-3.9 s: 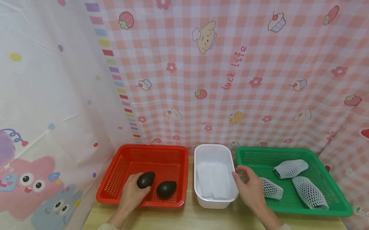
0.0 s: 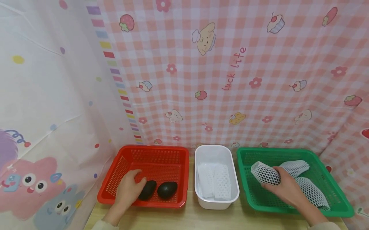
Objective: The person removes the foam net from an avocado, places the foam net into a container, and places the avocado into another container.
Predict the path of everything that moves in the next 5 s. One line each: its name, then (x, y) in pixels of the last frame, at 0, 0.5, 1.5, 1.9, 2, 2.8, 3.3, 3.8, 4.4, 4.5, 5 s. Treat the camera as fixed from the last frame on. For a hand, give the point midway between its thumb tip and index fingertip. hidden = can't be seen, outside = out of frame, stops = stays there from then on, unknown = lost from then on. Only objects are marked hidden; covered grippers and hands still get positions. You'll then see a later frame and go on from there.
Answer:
dark avocado: (269, 176) (267, 177) (258, 191) (251, 202) (248, 204) (233, 221) (227, 224) (222, 226) (218, 225) stops
white foam net: (266, 174) (264, 175) (256, 190) (250, 201) (246, 203) (230, 220) (223, 223) (219, 225) stops
left hand: (145, 171) (148, 170) (166, 179) (174, 186) (175, 187) (189, 201) (199, 213) (202, 218) (207, 221) (207, 221) (213, 223)
right hand: (262, 172) (259, 174) (250, 186) (241, 195) (239, 197) (227, 213) (222, 219) (218, 220) (215, 220) stops

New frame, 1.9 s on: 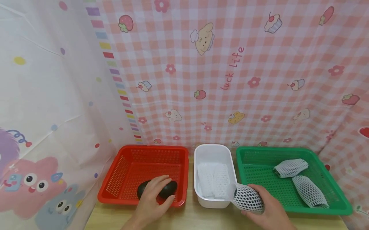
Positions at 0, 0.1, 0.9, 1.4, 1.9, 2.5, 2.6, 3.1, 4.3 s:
dark avocado: (250, 199) (246, 201) (232, 218) (227, 222) (222, 224) (218, 223) (218, 224) (216, 224) (208, 223)
white foam net: (247, 198) (244, 200) (229, 217) (223, 221) (220, 223) (218, 222) (217, 222) (218, 222) (223, 222)
left hand: (173, 185) (175, 186) (189, 200) (199, 212) (202, 217) (207, 220) (207, 220) (213, 221) (211, 219)
right hand: (240, 193) (238, 196) (227, 212) (221, 217) (218, 219) (214, 219) (215, 219) (215, 217) (224, 220)

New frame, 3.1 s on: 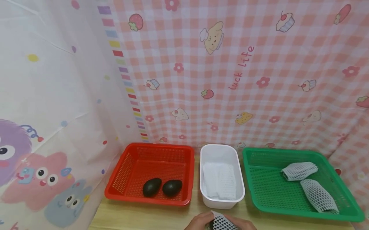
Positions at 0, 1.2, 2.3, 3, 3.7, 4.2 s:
dark avocado: (220, 224) (213, 223) (205, 221) (190, 213) (175, 201) (168, 190)
white foam net: (223, 222) (227, 223) (233, 222) (237, 220) (238, 207) (236, 191)
left hand: (218, 222) (216, 219) (204, 215) (190, 209) (175, 198) (166, 188)
right hand: (220, 217) (229, 221) (235, 218) (237, 216) (237, 204) (233, 189)

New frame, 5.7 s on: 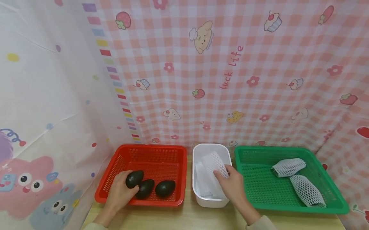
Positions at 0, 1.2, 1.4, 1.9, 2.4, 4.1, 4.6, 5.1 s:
dark avocado: (134, 179) (129, 182) (129, 183) (129, 185) (129, 185) (126, 186) stops
white foam net: (215, 167) (214, 181) stops
dark avocado: (308, 192) (308, 192) (308, 192) (308, 192) (308, 192) (304, 186) (304, 185) (305, 183)
white foam net: (307, 191) (307, 191) (307, 191) (307, 191) (307, 191) (300, 184) (301, 182) (302, 181)
left hand: (137, 176) (132, 180) (131, 181) (131, 183) (131, 183) (129, 182) (128, 180) (128, 178)
right hand: (215, 167) (207, 171) (208, 171) (222, 167) (249, 162) (295, 186) unknown

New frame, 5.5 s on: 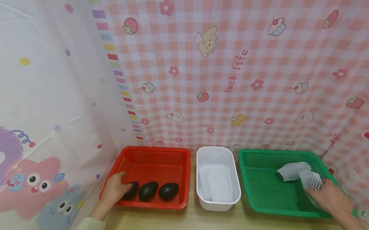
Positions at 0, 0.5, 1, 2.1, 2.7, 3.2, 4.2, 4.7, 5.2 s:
dark avocado: (314, 183) (312, 184) (303, 185) (263, 200) (247, 213) (233, 221) (219, 225) (220, 225) (223, 224)
white foam net: (312, 181) (309, 181) (300, 182) (260, 196) (244, 210) (229, 218) (216, 223) (218, 224) (223, 222)
left hand: (131, 176) (133, 171) (135, 171) (161, 181) (176, 190) (190, 203) (205, 218) (207, 220) (212, 222)
right hand: (307, 183) (304, 179) (293, 178) (254, 193) (239, 207) (228, 216) (216, 222) (218, 220) (223, 220)

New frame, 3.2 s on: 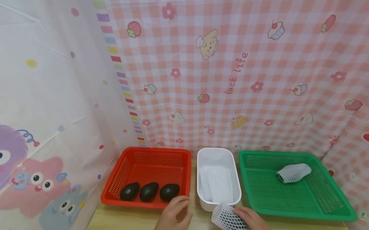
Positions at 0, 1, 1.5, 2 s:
dark avocado: (234, 221) (219, 225) (220, 226) (224, 225)
white foam net: (229, 218) (217, 223) (219, 224) (223, 223)
left hand: (191, 204) (205, 219) (208, 221) (212, 223)
right hand: (228, 217) (217, 223) (218, 221) (224, 220)

